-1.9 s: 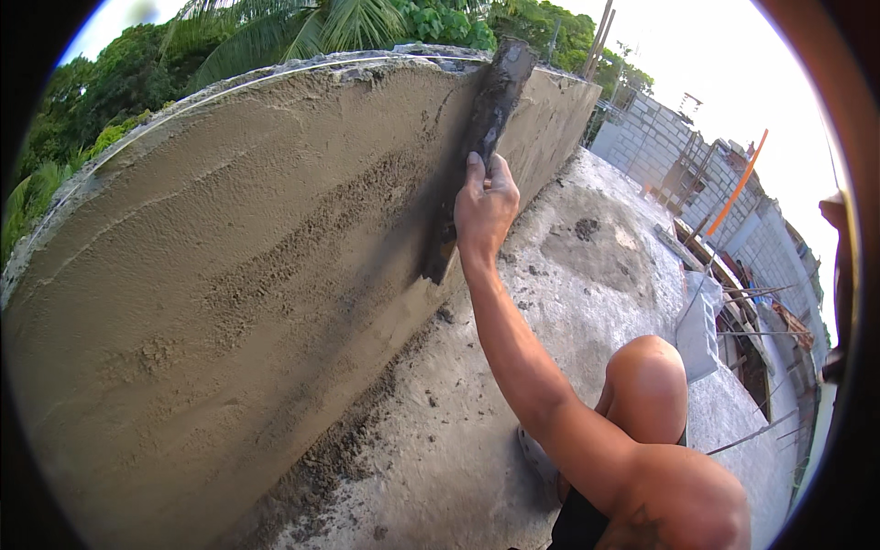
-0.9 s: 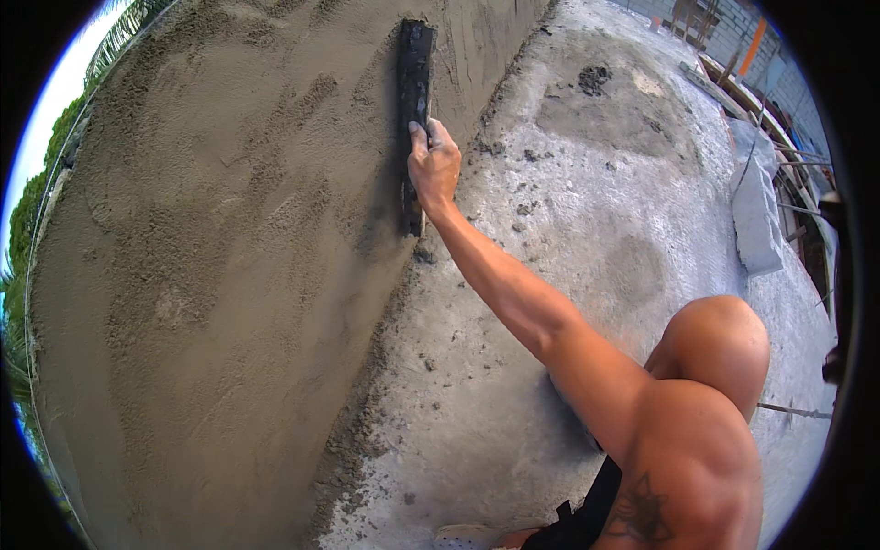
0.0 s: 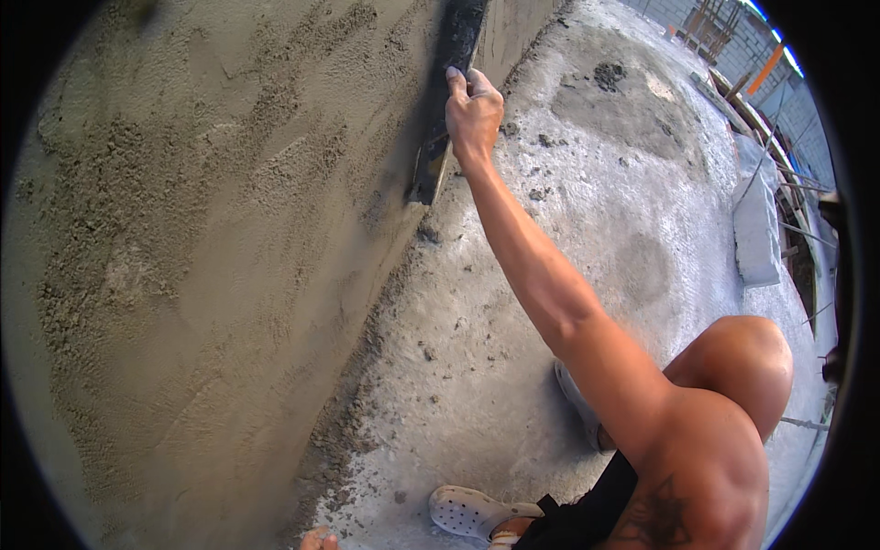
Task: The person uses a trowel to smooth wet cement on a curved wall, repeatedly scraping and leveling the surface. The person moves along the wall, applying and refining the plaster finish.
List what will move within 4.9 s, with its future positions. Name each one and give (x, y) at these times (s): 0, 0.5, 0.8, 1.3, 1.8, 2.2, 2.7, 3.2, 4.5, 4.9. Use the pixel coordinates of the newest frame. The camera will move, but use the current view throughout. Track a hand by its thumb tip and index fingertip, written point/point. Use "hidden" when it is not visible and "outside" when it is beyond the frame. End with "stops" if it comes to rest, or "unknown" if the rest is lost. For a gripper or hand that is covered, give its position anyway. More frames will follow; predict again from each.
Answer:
long flat plastering trowel (screed board): (450, 85) (280, 245) outside outside outside outside (166, 334) outside (323, 408) (322, 386)
left hand: (327, 540)/(325, 530) (339, 499)/(336, 493) (326, 504)/(322, 494) (325, 515)/(322, 506) (322, 520)/(319, 511) (327, 516)/(327, 508) (325, 495)/(320, 489) outside (281, 539)/(278, 531) (281, 525)/(283, 516)
right hand: (452, 73)/(455, 81) (337, 278)/(338, 240) (453, 19)/(454, 20) (375, 26)/(381, 4) outside outside (260, 386)/(235, 351) (315, 545)/(291, 535) (338, 426)/(333, 418) (365, 399)/(359, 385)

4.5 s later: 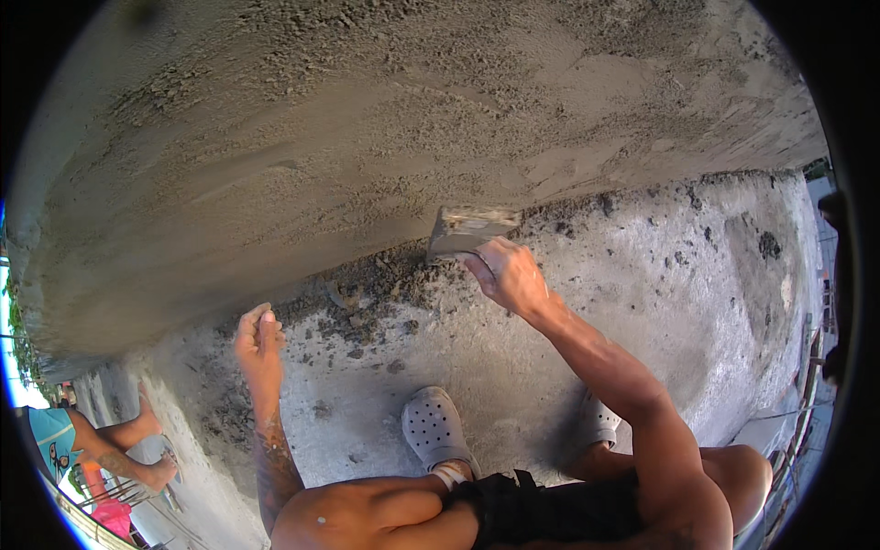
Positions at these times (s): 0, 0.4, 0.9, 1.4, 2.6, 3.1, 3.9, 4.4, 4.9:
long flat plastering trowel (screed board): (467, 234) (471, 219) (644, 232) (643, 199) (733, 176) (748, 163) (744, 160) (727, 161) (707, 157)
left hand: (266, 316)/(267, 307) (280, 303)/(286, 297) (289, 305)/(293, 302) (315, 320)/(308, 317) (327, 299)/(324, 294) (326, 332)/(315, 330) (319, 338)/(312, 333) (324, 332)/(314, 326) (311, 317)/(315, 315)
right hand: (462, 258)/(466, 248) (492, 260)/(498, 246) (657, 224)/(653, 236) (667, 189)/(666, 205) (718, 180)/(723, 187) (741, 170)/(749, 175) (708, 178)/(711, 185) (689, 182)/(692, 181) (657, 190)/(660, 191)

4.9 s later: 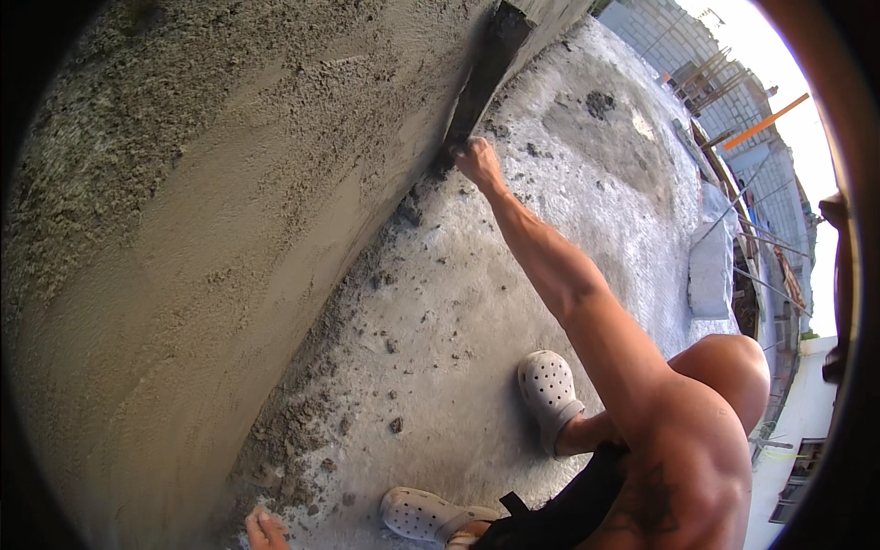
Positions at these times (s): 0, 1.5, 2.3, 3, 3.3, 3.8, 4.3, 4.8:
long flat plastering trowel (screed board): (484, 80) (470, 86) (260, 292) (328, 350) (406, 288) (488, 182) (468, 133) (466, 117)
left hand: (256, 513)/(258, 506) (257, 510)/(258, 502) (264, 491)/(264, 481) (263, 474)/(269, 463) (273, 476)/(278, 475) (381, 423)/(361, 411) (538, 347)/(503, 342) (552, 328)/(517, 324)
right hand: (452, 152)/(456, 149) (445, 156)/(448, 152) (319, 361)/(313, 347) (341, 378)/(345, 367) (352, 363)/(375, 363) (483, 182)/(476, 190) (470, 132)/(468, 142) (466, 109)/(462, 118)

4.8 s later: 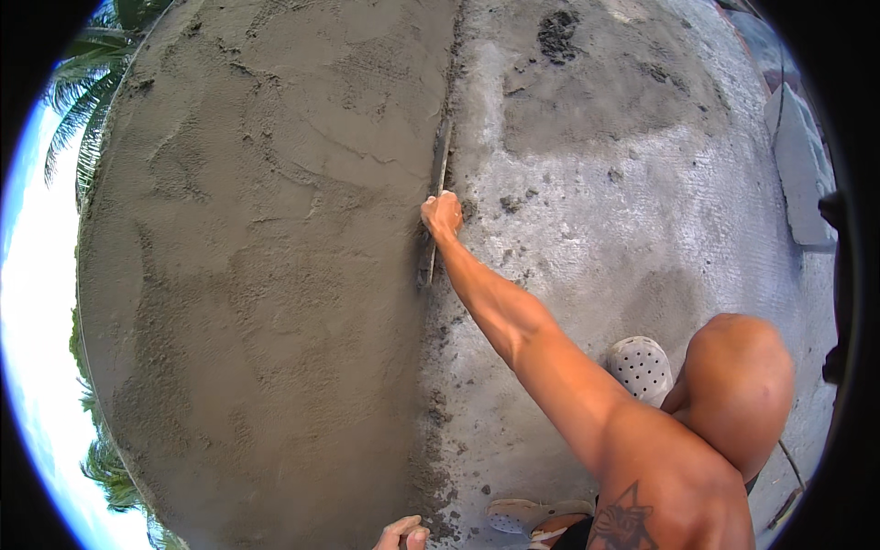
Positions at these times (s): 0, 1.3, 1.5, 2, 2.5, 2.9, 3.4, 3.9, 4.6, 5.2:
long flat plastering trowel (screed board): (436, 201) (309, 272) (297, 308) (396, 166) (316, 178) (282, 197) (282, 62) (232, 170) (192, 328) (313, 269)
left hand: (419, 529)/(415, 519) outside outside outside outside outside/(391, 547) outside outside outside outside
right hand: (429, 197)/(435, 203) (318, 310)/(326, 300) (322, 335)/(329, 325) (393, 154)/(399, 158) (312, 186)/(324, 188) (301, 225)/(306, 210) (274, 68)/(291, 65) (234, 184)/(241, 167) (250, 374)/(233, 350) (338, 310)/(336, 291)

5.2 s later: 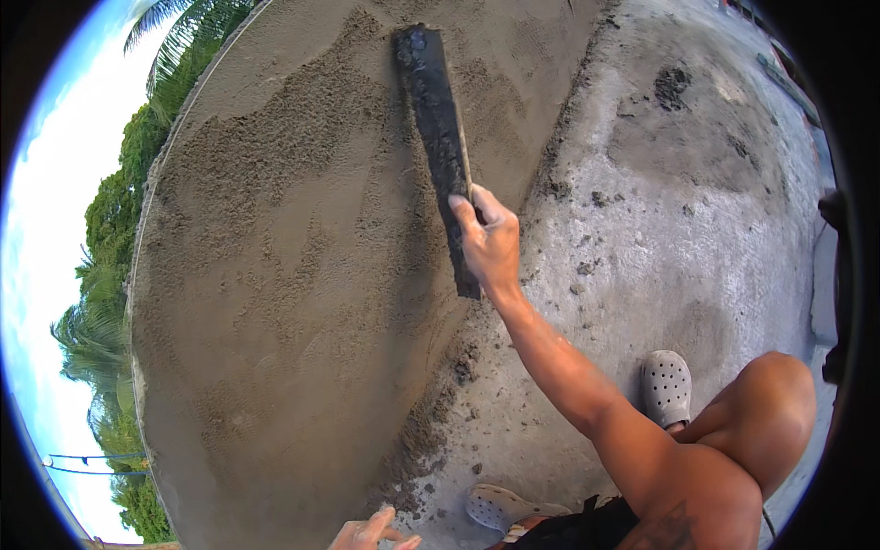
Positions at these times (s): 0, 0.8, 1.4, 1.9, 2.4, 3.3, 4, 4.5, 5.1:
long flat plastering trowel (screed board): (444, 158) (321, 300) (347, 495) outside outside (326, 468) (614, 132) (586, 38) (577, 22)
left hand: (412, 538)/(392, 511) (404, 534)/(385, 508) (343, 523)/(308, 517) outside outside (349, 483)/(317, 461) (465, 347)/(457, 348) (411, 278)/(397, 288) (452, 279)/(463, 288)
right hand: (452, 203)/(453, 188) (365, 360)/(365, 337) (397, 509)/(382, 498) (398, 508)/(390, 500) (428, 468)/(425, 460) (411, 491)/(386, 446) (606, 132)/(607, 135) (590, 69)/(591, 63) (582, 59)/(585, 57)

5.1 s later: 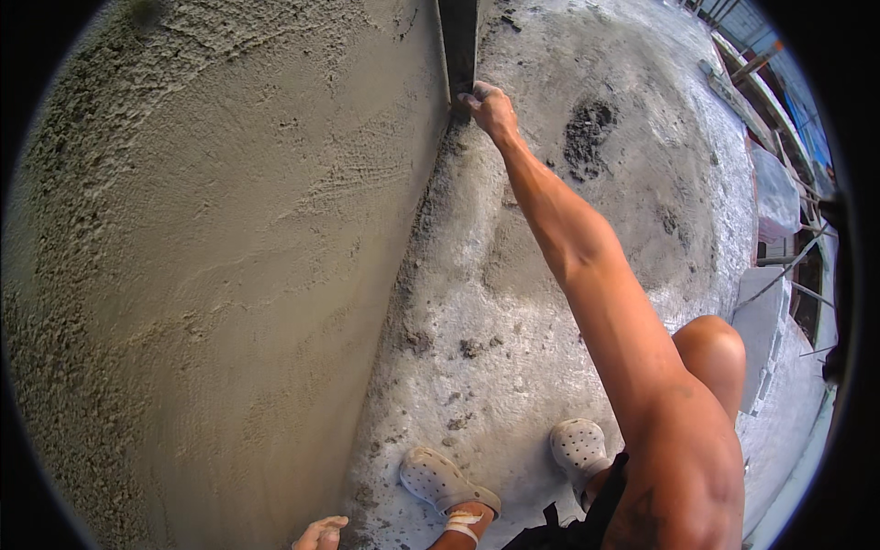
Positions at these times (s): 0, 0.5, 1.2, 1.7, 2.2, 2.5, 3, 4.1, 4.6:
long flat plastering trowel (screed board): (459, 34) (471, 40) (445, 64) (393, 148) (439, 57) (433, 87) (329, 218) (319, 227) (404, 103)
left hand: (331, 531)/(341, 523) (348, 529)/(356, 524) (337, 523)/(345, 516) (345, 508)/(347, 499) (350, 506)/(349, 497) (354, 511)/(354, 503) (356, 488)/(356, 478) (365, 480)/(359, 464) (364, 492)/(357, 478)
right hand: (459, 94)/(463, 88) (462, 91)/(466, 84) (447, 142)/(449, 137) (415, 235)/(414, 224) (450, 129)/(450, 124) (441, 160)/(440, 154) (406, 274)/(403, 255) (408, 263)/(400, 246) (429, 194)/(428, 181)

